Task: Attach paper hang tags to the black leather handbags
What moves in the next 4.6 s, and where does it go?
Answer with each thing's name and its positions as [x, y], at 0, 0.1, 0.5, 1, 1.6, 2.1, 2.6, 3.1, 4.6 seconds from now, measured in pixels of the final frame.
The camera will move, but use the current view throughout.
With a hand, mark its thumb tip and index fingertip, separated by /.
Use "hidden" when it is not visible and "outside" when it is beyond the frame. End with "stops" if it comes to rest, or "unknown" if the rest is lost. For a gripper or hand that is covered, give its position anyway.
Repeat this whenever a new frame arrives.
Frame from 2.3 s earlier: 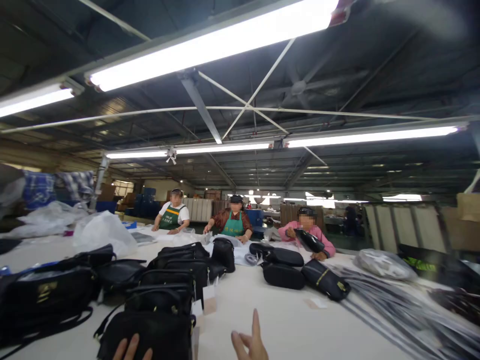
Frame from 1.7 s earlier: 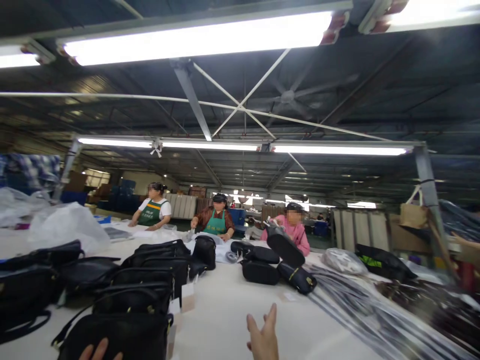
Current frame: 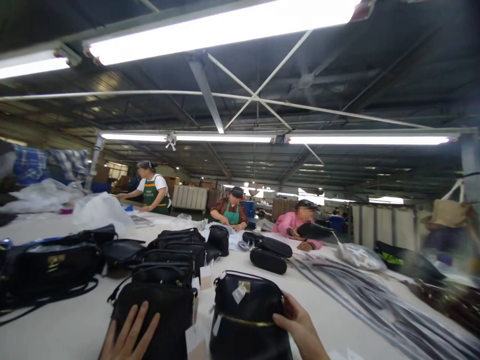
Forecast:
black leather handbag with gold clasp: [249, 318] [246, 325] [249, 349] [252, 344] [246, 343] [245, 342] outside outside outside
right hand: [274, 312]/[272, 289] [274, 321]/[269, 296] [281, 353]/[276, 324] [284, 344]/[281, 326] [281, 348]/[276, 324] [283, 347]/[283, 340] outside outside outside

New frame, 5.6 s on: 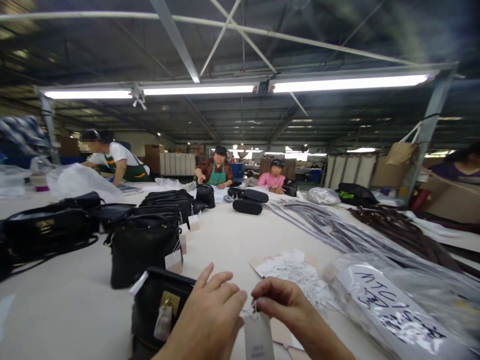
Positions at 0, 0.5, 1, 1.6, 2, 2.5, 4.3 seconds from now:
black leather handbag with gold clasp: [161, 315] [161, 315] [161, 315] [161, 315] [161, 315] [161, 315] [168, 330]
paper hang tag with string: [258, 337] [260, 331] [245, 331] [251, 333] [254, 334] [252, 336] [236, 337]
left hand: [235, 314]/[248, 305] [240, 297]/[251, 300] [244, 296]/[250, 301] [235, 303]/[244, 309] [239, 293]/[243, 307] [235, 301]/[241, 311] [225, 281]/[228, 292]
right hand: [253, 305]/[253, 298] [259, 293]/[263, 291] [257, 290]/[263, 290] [253, 290]/[263, 292] [255, 289]/[247, 290] [258, 281]/[261, 311] [225, 319]/[234, 317]

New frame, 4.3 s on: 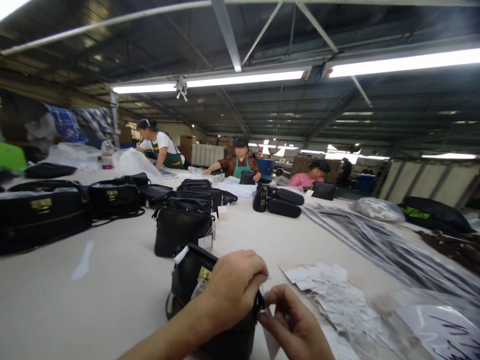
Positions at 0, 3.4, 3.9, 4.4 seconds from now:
black leather handbag with gold clasp: [206, 305] hidden [198, 270] [208, 283]
paper hang tag with string: [271, 335] hidden hidden [272, 309]

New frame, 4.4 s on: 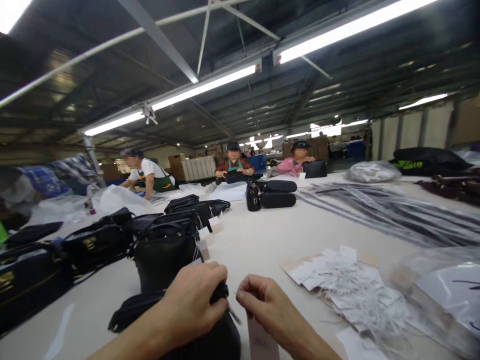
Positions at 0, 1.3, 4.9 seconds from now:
black leather handbag with gold clasp: [187, 325] [169, 331] [142, 345]
left hand: [220, 299]/[219, 295] [211, 306]/[219, 313] unknown
right hand: [239, 292]/[242, 301] [231, 322]/[230, 320] outside/[218, 353]

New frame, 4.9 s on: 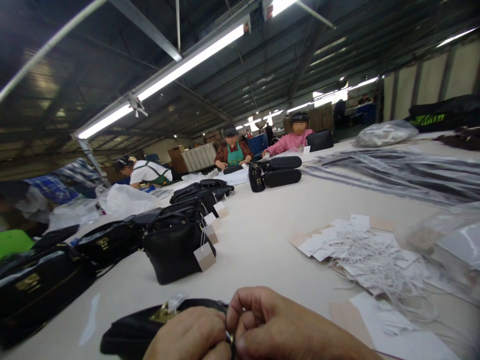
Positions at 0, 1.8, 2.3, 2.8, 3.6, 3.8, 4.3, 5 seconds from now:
black leather handbag with gold clasp: [157, 328] [149, 332] [148, 336] [175, 336] [181, 324] stops
paper hang tag with string: hidden hidden hidden [237, 329] hidden hidden hidden outside
right hand: [249, 359]/[228, 333] outside/[220, 343] outside/[217, 359] [235, 312]/[238, 321] outside unknown

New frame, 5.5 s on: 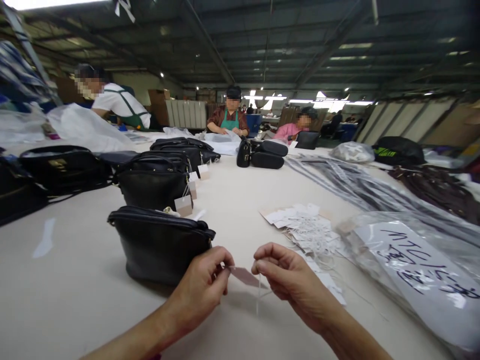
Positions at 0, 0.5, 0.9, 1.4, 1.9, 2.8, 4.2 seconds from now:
paper hang tag with string: [246, 277] [238, 317] [236, 329] [233, 322] [231, 318] [227, 311] [223, 288]
left hand: [229, 270]/[234, 274] [230, 291]/[237, 299] [238, 294]/[243, 300] [226, 288]/[229, 300] [233, 282]/[228, 288] [209, 300]/[227, 298] [212, 277]/[212, 286]
right hand: [255, 262]/[256, 260] [247, 290]/[252, 277] [235, 287]/[246, 281] [231, 274]/[236, 270] [230, 271]/[232, 262] [248, 354]/[244, 316] [246, 345]/[241, 344]

